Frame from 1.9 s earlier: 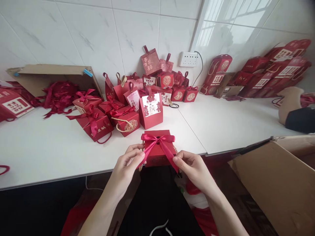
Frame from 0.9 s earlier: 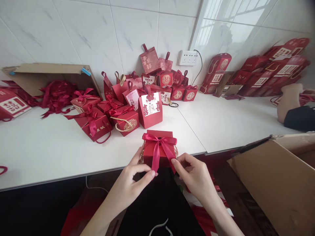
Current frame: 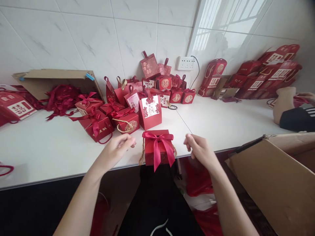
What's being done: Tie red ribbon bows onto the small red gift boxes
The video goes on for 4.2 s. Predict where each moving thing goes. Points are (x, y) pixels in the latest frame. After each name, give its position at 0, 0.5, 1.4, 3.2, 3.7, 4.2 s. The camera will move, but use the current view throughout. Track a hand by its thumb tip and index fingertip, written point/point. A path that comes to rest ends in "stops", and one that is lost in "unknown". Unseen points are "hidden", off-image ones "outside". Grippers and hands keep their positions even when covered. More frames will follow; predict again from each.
red gift box with ribbon bow and gold rope handles: (158, 147) (158, 148) (293, 170) (281, 169) hidden hidden
left hand: (136, 141)/(133, 151) (147, 137)/(141, 146) (206, 130)/(201, 136) (283, 161)/(289, 157) (268, 168)/(279, 153) (129, 117)/(122, 107)
right hand: (183, 137)/(184, 150) (175, 135)/(174, 142) outside/(288, 157) (276, 174)/(295, 170) unknown

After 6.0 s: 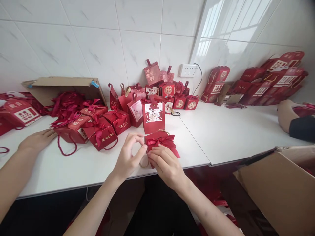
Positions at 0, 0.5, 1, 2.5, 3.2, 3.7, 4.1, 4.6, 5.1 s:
red gift box with ribbon bow and gold emblem: (160, 148) (163, 150) (166, 151) (165, 153) (166, 154) (166, 152) stops
left hand: (147, 146)/(147, 148) (161, 140)/(161, 143) (166, 144)/(163, 147) (156, 141)/(156, 143) (153, 144)/(158, 139) (158, 141)/(158, 143) (155, 143)/(156, 143) (153, 142)/(154, 141) (155, 137)/(147, 144)
right hand: (152, 159)/(146, 155) (165, 161)/(156, 160) (163, 169)/(156, 165) (174, 139)/(176, 145) (180, 141)/(176, 141) (172, 139)/(172, 139) (175, 141)/(175, 142) (180, 141)/(175, 143) (181, 133)/(182, 142)

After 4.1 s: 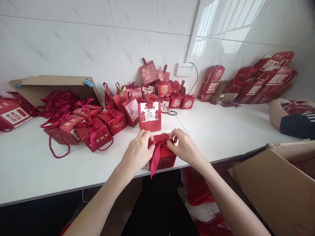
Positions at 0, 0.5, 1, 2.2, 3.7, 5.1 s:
left hand: (151, 143)/(152, 143) (148, 143)/(149, 141) (150, 137)/(143, 144) (148, 142)/(140, 152) (163, 144)/(162, 146) (153, 141)/(146, 151)
right hand: (170, 141)/(171, 142) (175, 141)/(171, 143) (176, 133)/(177, 141) (168, 136)/(173, 143) (181, 159)/(176, 155) (173, 139)/(177, 146)

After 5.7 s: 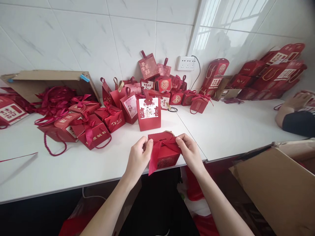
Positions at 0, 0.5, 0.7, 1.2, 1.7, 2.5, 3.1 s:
red gift box with ribbon bow and gold emblem: (163, 151) (162, 150) (161, 150) (164, 150) (165, 152) outside hidden
left hand: (152, 140)/(144, 151) (153, 138)/(145, 149) (151, 138)/(143, 149) (156, 138)/(148, 147) (162, 144)/(154, 145) (259, 162)/(267, 169) outside
right hand: (178, 138)/(178, 143) (163, 158)/(156, 159) (165, 167)/(160, 169) (165, 173)/(158, 175) (171, 170)/(176, 131) (308, 202)/outside unknown

